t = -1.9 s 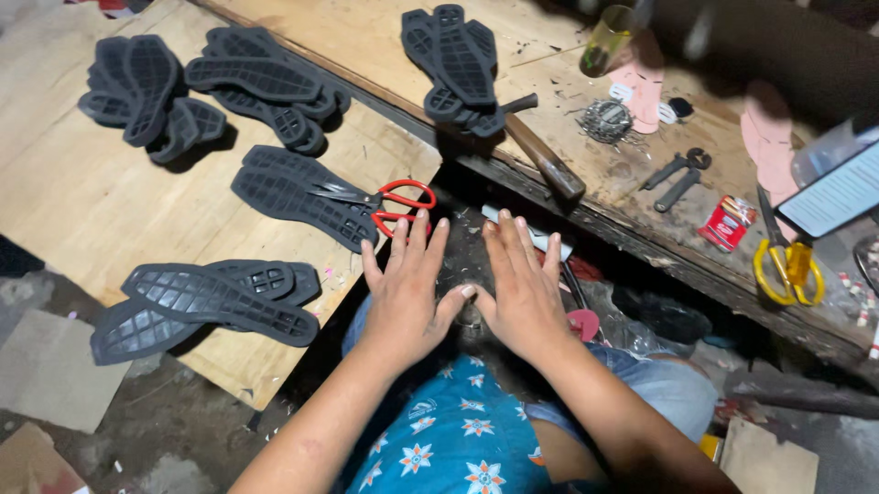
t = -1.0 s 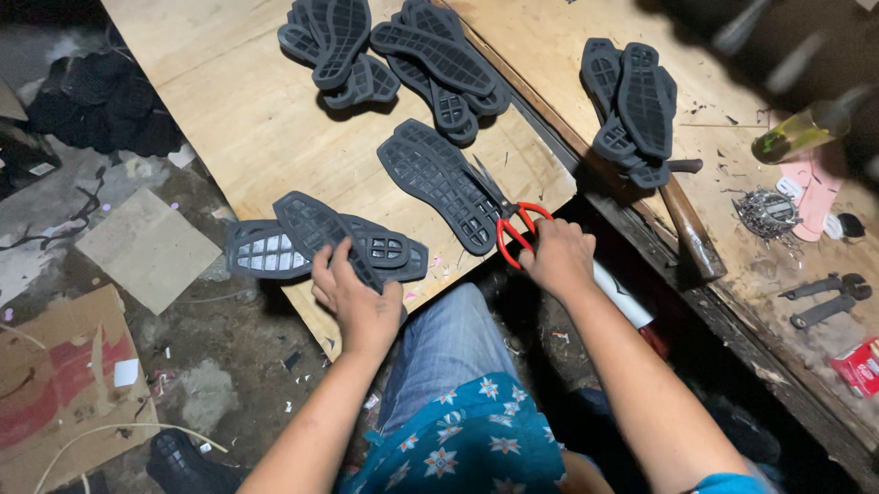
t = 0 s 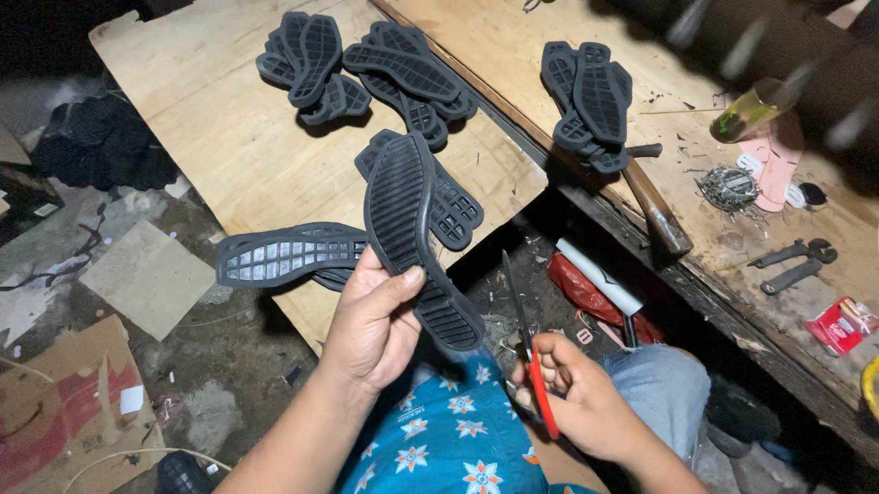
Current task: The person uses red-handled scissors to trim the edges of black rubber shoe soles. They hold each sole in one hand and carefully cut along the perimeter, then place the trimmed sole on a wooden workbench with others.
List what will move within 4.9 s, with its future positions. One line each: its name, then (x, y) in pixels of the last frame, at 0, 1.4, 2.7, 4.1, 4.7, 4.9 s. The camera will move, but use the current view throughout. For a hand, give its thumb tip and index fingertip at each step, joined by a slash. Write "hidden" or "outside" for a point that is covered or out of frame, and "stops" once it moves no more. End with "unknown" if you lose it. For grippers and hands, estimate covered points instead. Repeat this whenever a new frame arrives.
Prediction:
red-handled scissors: (530, 350) (568, 386) (569, 394) (562, 385) (562, 393) (562, 394)
black rubber shoe sole: (412, 247) (503, 222) (515, 247) (532, 286) (539, 304) (543, 305)
left hand: (418, 275)/(411, 229) (490, 276)/(484, 239) (499, 292)/(499, 266) (495, 296)/(500, 273) (512, 311)/(521, 289) (513, 312)/(520, 288)
right hand: (522, 398)/(523, 353) (565, 428)/(545, 401) (558, 438)/(550, 419) (546, 425)/(544, 382) (556, 435)/(539, 403) (546, 428)/(534, 393)

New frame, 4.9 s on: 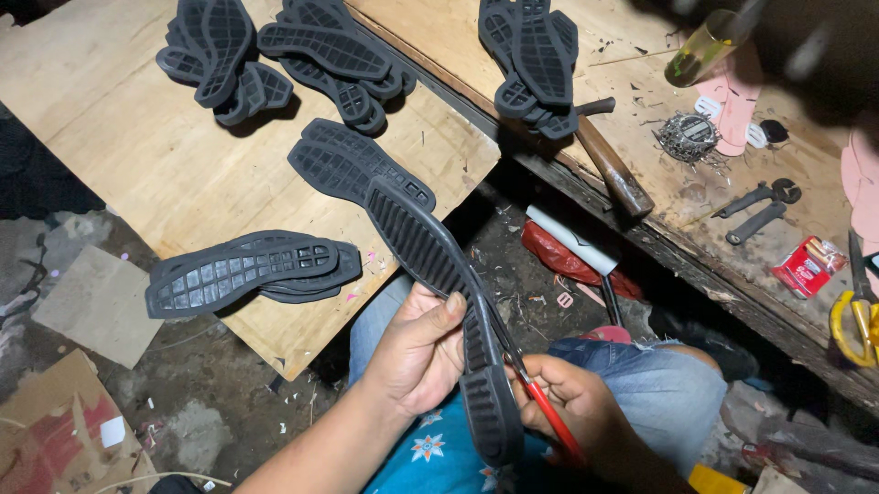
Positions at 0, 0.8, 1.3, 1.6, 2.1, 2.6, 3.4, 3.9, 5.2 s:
red-handled scissors: (525, 376) (521, 367) (536, 370) (542, 386) (525, 378) (523, 376) (532, 374) (547, 368) (533, 364)
black rubber shoe sole: (463, 305) (464, 306) (476, 304) (455, 313) (455, 324) (461, 328) (462, 326) (447, 311) (458, 338)
left hand: (459, 301)/(465, 273) (461, 302)/(473, 271) (473, 325)/(476, 278) (433, 292)/(433, 239) (435, 293)/(445, 256) (441, 298)/(451, 260) (448, 304)/(454, 270) (431, 309)/(440, 261) (436, 323)/(433, 285)
right hand: (516, 410)/(501, 375) (522, 410)/(509, 376) (546, 406)/(519, 390) (529, 439)/(518, 383) (535, 428)/(506, 386) (522, 421)/(502, 388) (533, 426)/(512, 382) (541, 420)/(526, 362) (537, 409)/(541, 357)

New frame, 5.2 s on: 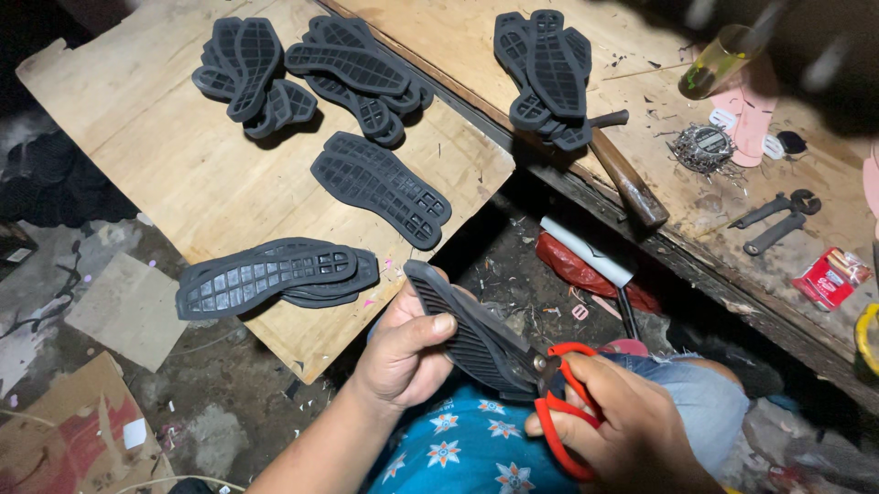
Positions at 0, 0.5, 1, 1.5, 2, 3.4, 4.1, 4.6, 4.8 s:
red-handled scissors: (547, 370) (549, 371) (559, 371) (556, 367) (567, 363) (594, 388) (595, 395) (607, 384) (593, 375)
black rubber shoe sole: (470, 340) (484, 349) (489, 351) (488, 347) (483, 352) (463, 348) (471, 363) (467, 352) (467, 352)
left hand: (448, 325)/(446, 287) (462, 336)/(470, 293) (471, 337)/(484, 293) (470, 331)/(486, 300) (474, 340)/(487, 306) (458, 354)/(479, 330) (466, 367)/(490, 346) (469, 361)/(482, 352) (465, 356)/(480, 348)
right hand: (550, 417)/(554, 364) (542, 424)/(549, 371) (542, 423)/(567, 369) (558, 413)/(561, 363) (553, 417)/(573, 359) (595, 459)/(611, 403) (610, 459)/(617, 395) (615, 441)/(610, 393) (586, 440)/(585, 383)

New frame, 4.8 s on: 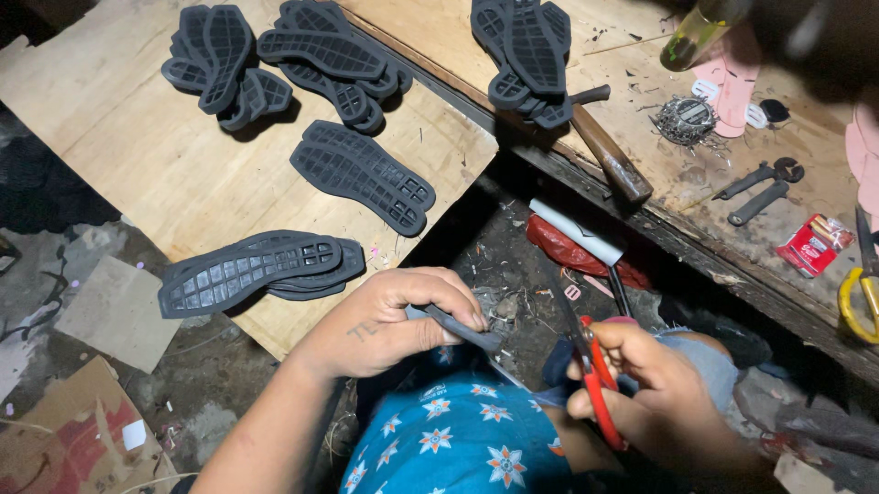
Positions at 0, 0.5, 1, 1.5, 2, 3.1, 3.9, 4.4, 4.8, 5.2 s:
red-handled scissors: (584, 350) (549, 351) (562, 357) (568, 360) (576, 356) (559, 345) (554, 364) (559, 368) (584, 366) (577, 375)
black rubber shoe sole: (456, 333) (449, 325) (452, 325) (451, 326) (461, 331) (410, 279) (374, 273) (401, 287) (375, 285) (370, 288)
left hand: (454, 337)/(469, 329) (443, 330)/(448, 312) (444, 324)/(452, 305) (444, 326)/(452, 309) (460, 344)/(470, 322) (418, 294)/(438, 273) (404, 290)/(418, 271) (419, 301)/(438, 284) (400, 313)/(404, 290) (403, 316)/(408, 294)
right hand: (579, 413)/(576, 358) (540, 420)/(559, 350) (552, 416)/(577, 357) (562, 423)/(582, 367) (573, 424)/(584, 351) (536, 405)/(561, 335) (548, 413)/(560, 365) (534, 423)/(570, 394) (587, 433)/(601, 375) (588, 444)/(606, 392)

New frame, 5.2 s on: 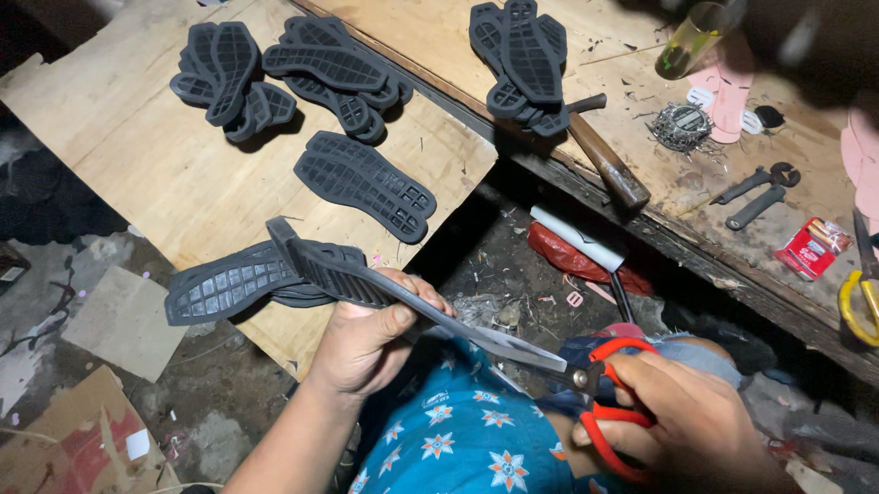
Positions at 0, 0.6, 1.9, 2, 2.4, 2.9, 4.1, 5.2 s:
red-handled scissors: (580, 376) (576, 371) (569, 369) (565, 368) (571, 368) (563, 366) (557, 368) (547, 371)
black rubber shoe sole: (374, 288) (384, 290) (388, 297) (389, 300) (416, 302) (400, 290) (419, 296) (428, 308)
left hand: (406, 315)/(411, 294) (422, 313)/(430, 292) (442, 328)/(453, 312) (448, 333)/(457, 314) (403, 311)/(397, 264) (408, 299)/(398, 272) (443, 319)/(445, 300) (432, 319)/(446, 304)
right hand: (591, 445)/(609, 393) (592, 440)/(609, 380) (579, 444)/(590, 397) (568, 430)/(591, 373) (575, 434)/(591, 386) (566, 447)/(571, 413) (560, 435)/(585, 388) (549, 435)/(590, 402)

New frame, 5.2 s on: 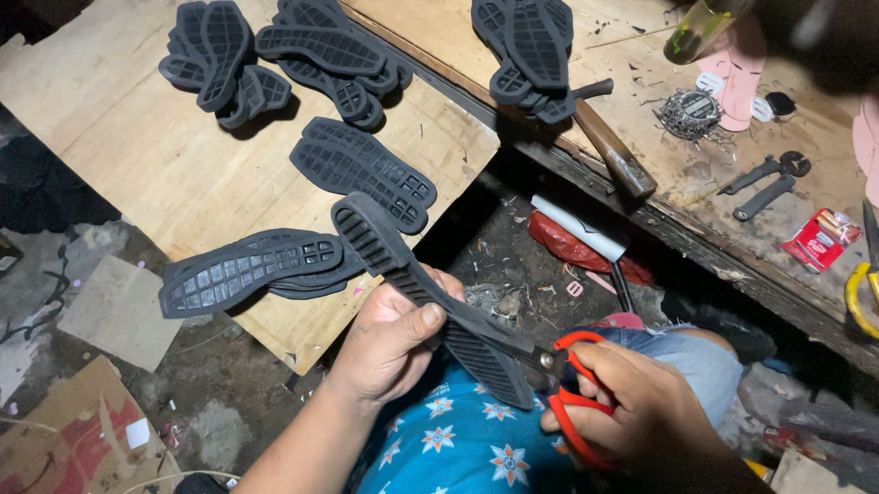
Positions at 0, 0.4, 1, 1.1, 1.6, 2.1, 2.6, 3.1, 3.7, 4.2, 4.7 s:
red-handled scissors: (551, 362) (548, 359) (558, 355) (554, 361) (554, 340) (534, 334) (536, 333) (550, 322) (546, 327) (554, 340) (560, 349)
black rubber shoe sole: (431, 299) (430, 303) (446, 313) (450, 309) (448, 329) (465, 340) (471, 343) (478, 325) (470, 314) (468, 318) (464, 320)
left hand: (435, 311)/(449, 295) (439, 312)/(444, 295) (443, 318)/(449, 296) (448, 312)/(453, 284) (426, 300)/(434, 286) (456, 321)/(468, 299) (462, 324)/(472, 298) (475, 312)/(481, 272) (435, 299)/(443, 257) (442, 307)/(447, 269) (449, 323)/(456, 286)
right hand: (552, 427)/(594, 393) (548, 426)/(575, 375) (553, 421)/(557, 366) (544, 440)/(542, 361) (542, 402)/(551, 337) (541, 388)/(559, 328) (538, 390)/(566, 337) (552, 375)/(574, 325) (533, 385)/(562, 328) (542, 398)/(577, 345) (551, 407)/(586, 356)

